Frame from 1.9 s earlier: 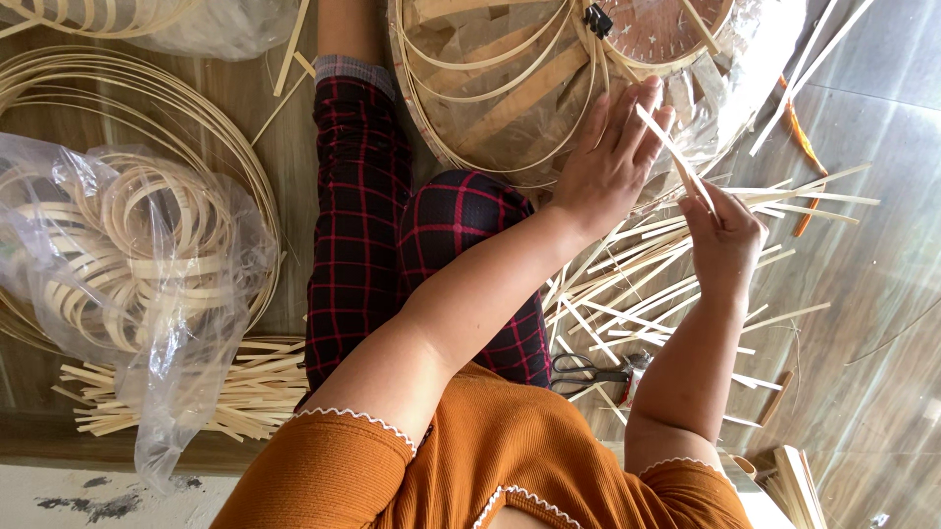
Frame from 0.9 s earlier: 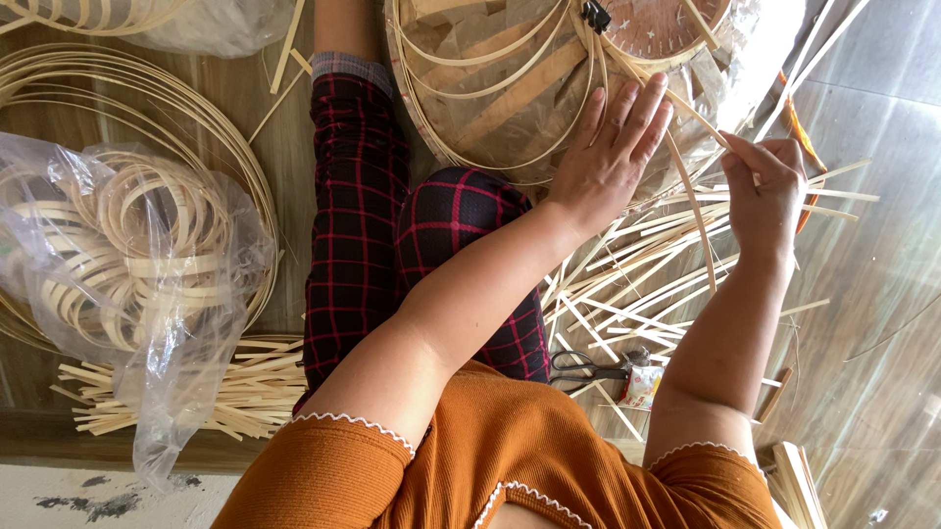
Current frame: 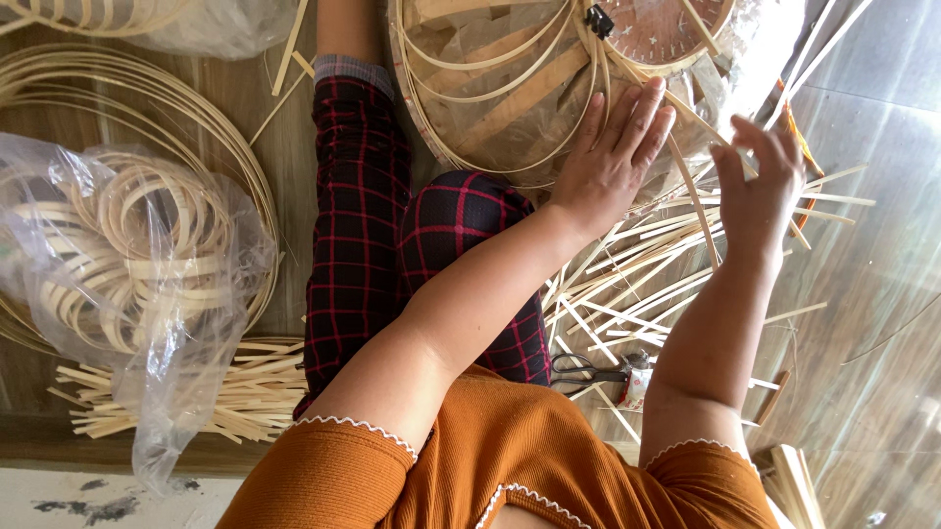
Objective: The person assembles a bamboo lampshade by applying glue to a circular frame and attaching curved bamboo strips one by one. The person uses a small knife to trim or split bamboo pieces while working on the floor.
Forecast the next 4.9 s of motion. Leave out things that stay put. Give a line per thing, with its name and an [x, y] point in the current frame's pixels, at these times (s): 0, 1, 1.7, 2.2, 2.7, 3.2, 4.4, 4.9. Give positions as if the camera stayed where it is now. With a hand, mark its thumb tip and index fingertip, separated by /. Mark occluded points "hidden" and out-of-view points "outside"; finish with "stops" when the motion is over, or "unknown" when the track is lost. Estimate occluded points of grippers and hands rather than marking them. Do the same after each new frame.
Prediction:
white glue bottle with yellow nozzle: hidden [759, 29] [720, 106] [715, 97] [726, 101] [732, 100] outside outside
thin bamboo strip: [713, 135] [790, 204] [789, 198] [787, 199] [791, 201] [793, 202] [777, 178] hidden
thin bamboo strip: [694, 194] hidden [739, 296] hidden hidden hidden [738, 292] [740, 229]
left hand: [630, 153]/[667, 104] [641, 166]/[674, 114] [658, 162]/[673, 117] [657, 161]/[675, 114] [657, 159]/[681, 107] [658, 162]/[681, 106] [642, 153]/[674, 102] [652, 168]/[685, 124]
right hand: [724, 150]/[737, 127] [717, 31]/[726, 31] [697, 113]/[726, 101] [693, 105]/[726, 90] [707, 106]/[736, 96] [718, 98]/[743, 92] outside unknown

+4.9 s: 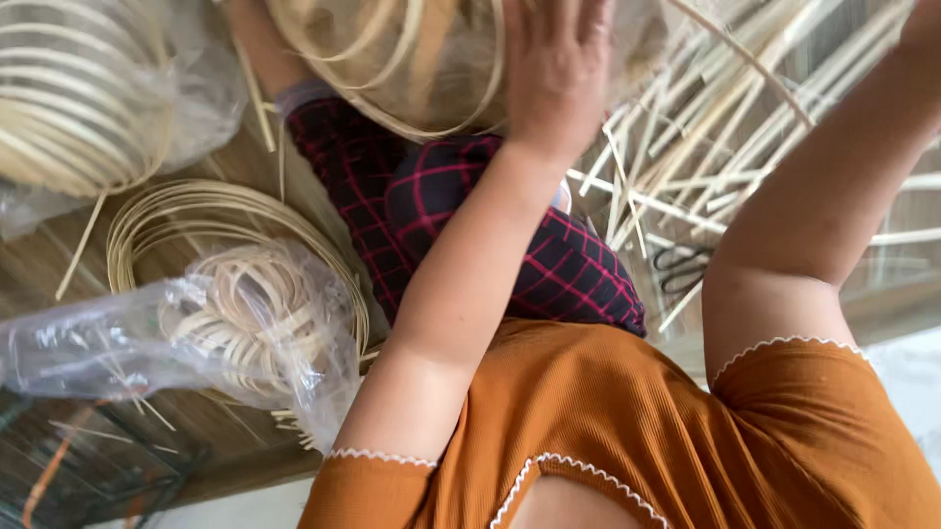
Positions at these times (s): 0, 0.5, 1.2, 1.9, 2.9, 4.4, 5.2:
black binder clip: hidden hidden hidden [598, 165] [603, 186] outside outside
thin bamboo strip: hidden hidden outside outside [775, 6] [824, 1] [823, 5]
thin bamboo strip: [743, 56] [819, 105] [759, 90] [751, 83] [731, 81] [662, 3] outside
left hand: [603, 40]/outside [611, 54]/outside [607, 60]/outside [610, 56]/outside [608, 55]/outside [607, 25]/outside [608, 21]/outside

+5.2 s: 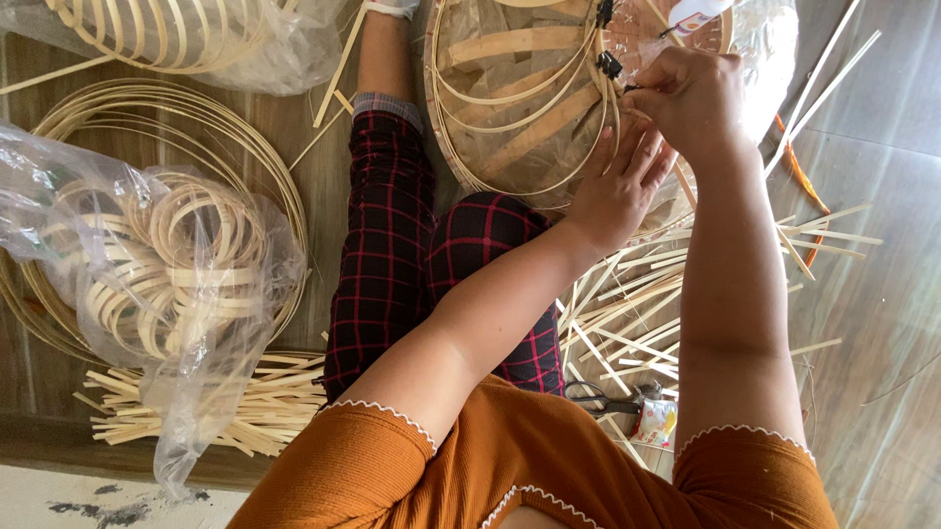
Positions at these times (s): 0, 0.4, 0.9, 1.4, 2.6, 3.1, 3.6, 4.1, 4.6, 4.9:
round bamboo lampshade frame on plastic-covered mold: [603, 81] [603, 81] [603, 81] [603, 81] [603, 81] [603, 81] [563, 195] [567, 199] stops
thin bamboo strip: [787, 247] [780, 240] [715, 205] [731, 196] stops
thin bamboo strip: [685, 188] [685, 186] [672, 212] [684, 259] [696, 284] [637, 231] [597, 235] [588, 232] [590, 222] [589, 222]
left hand: [649, 190]/[671, 142] [648, 190]/[670, 147] [647, 187]/[668, 159] [653, 189]/[675, 159] [650, 228]/[672, 186] [486, 250]/[500, 230] [492, 231]/[513, 213] [507, 235]/[531, 220] stops
right hand: [632, 97]/[646, 85] [633, 101]/[653, 75] [655, 267]/[689, 240] [592, 274]/[596, 262] [683, 357]/[697, 328] [581, 248]/[590, 249] [577, 255]/[584, 256] [574, 250]/[581, 244] stops

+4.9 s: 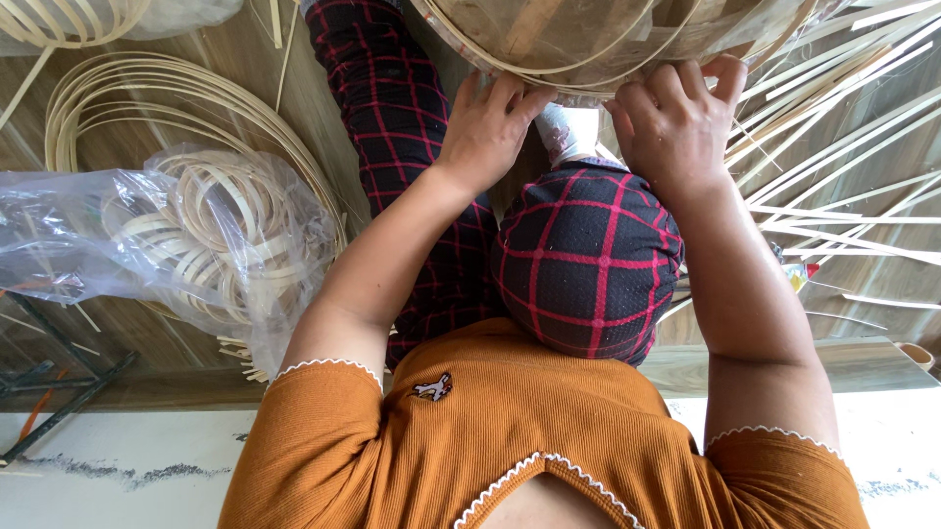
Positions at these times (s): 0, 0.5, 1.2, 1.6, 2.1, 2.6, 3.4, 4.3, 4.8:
round bamboo lampshade frame on plastic-covered mold: [615, 37] [610, 43] [589, 48] [601, 44] outside outside outside [591, 41] [591, 34]
thin bamboo strip: outside outside outside outside outside outside hidden [663, 65] [664, 60]
thin bamboo strip: [647, 62] [641, 61] [601, 64] [605, 54] [631, 5] outside outside [525, 47] [515, 36]
left hand: [527, 117]/[556, 89] [534, 117]/[565, 89] [529, 115]/[551, 79] [524, 113]/[550, 75] [522, 118]/[557, 80] [517, 110]/[554, 65] [527, 103]/[559, 64] [545, 92]/[581, 60] [544, 95]/[584, 54]
right hand: [625, 119]/[632, 106] [625, 117]/[631, 101] [604, 110]/[610, 106] [608, 112]/[618, 108] [605, 85]/[605, 82] [592, 87]/[592, 77] [864, 57]/[858, 65] [639, 67]/[658, 61] [631, 58]/[654, 56]

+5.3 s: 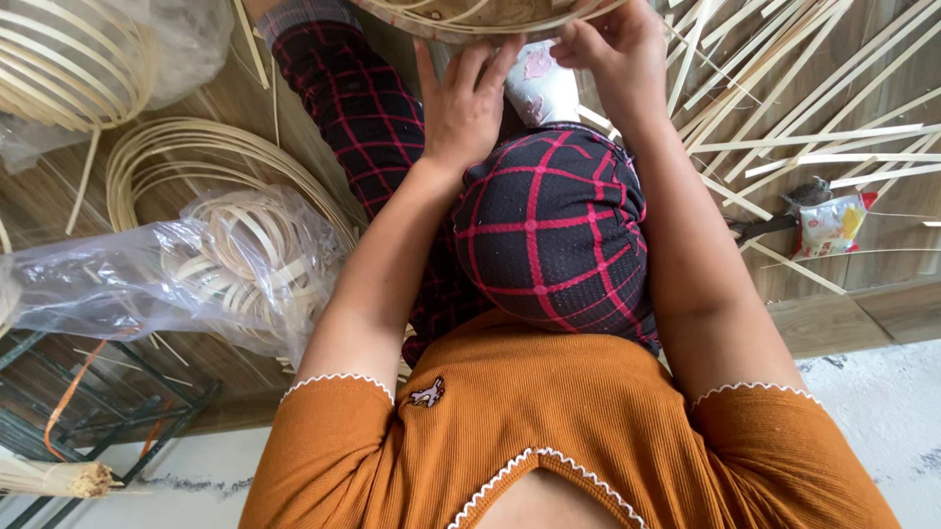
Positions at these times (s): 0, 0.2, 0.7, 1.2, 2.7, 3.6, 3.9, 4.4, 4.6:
round bamboo lampshade frame on plastic-covered mold: [493, 15] [481, 13] outside outside outside stops
thin bamboo strip: [566, 18] [555, 17] outside [489, 33] stops
thin bamboo strip: [463, 15] [459, 10] outside outside stops
left hand: [490, 86]/[513, 35] [490, 88]/[509, 41] [498, 84]/[518, 31] [492, 88]/[504, 28] [406, 174]/[386, 139] [361, 198]/[356, 170] [351, 213]/[339, 190] [357, 208]/[342, 182] [356, 194]/[347, 172]
right hand: [574, 21]/[578, 11] [593, 12]/[589, 9] outside outside [593, 101]/[579, 106] [641, 147]/[646, 141] [628, 162]/[635, 153] [630, 159]/[640, 147] [693, 132]/[713, 121]

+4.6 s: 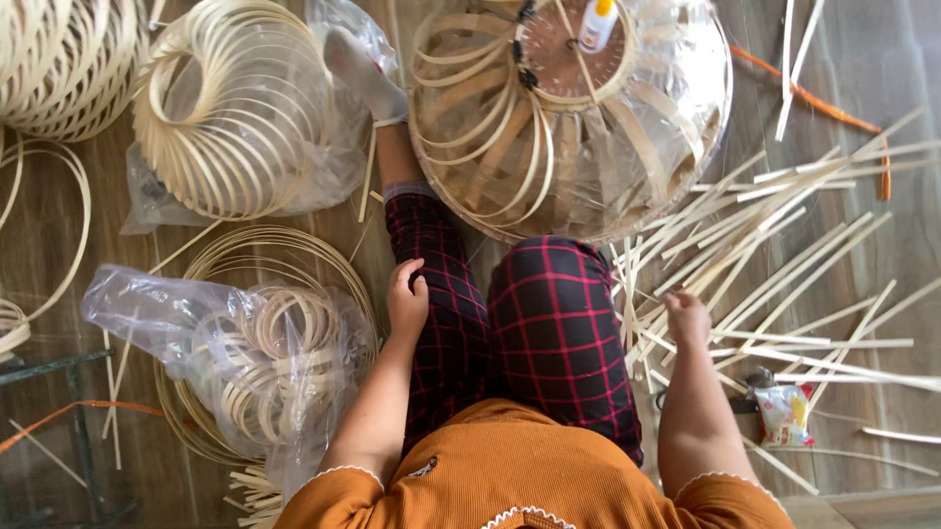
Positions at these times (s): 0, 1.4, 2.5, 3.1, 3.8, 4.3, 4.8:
flat bamboo strip: hidden [746, 317] [668, 213] [639, 260] [598, 257] [605, 241] [602, 174]
flat bamboo strip: hidden [829, 295] [690, 216] [706, 207] [613, 206] [602, 180] [783, 158]
left hand: [420, 277]/[419, 261] [586, 189]/[601, 170] [660, 235]/[648, 187] [629, 196]/[639, 183] [588, 167]/[599, 164] [581, 153]/[590, 138] [623, 224]/[635, 227]
right hand: [661, 291]/[674, 289] [817, 286]/[857, 296] [680, 233]/[687, 236] [697, 219]/[692, 211] [641, 259]/[634, 258] [638, 242]/[642, 221] [743, 176]/[730, 184]

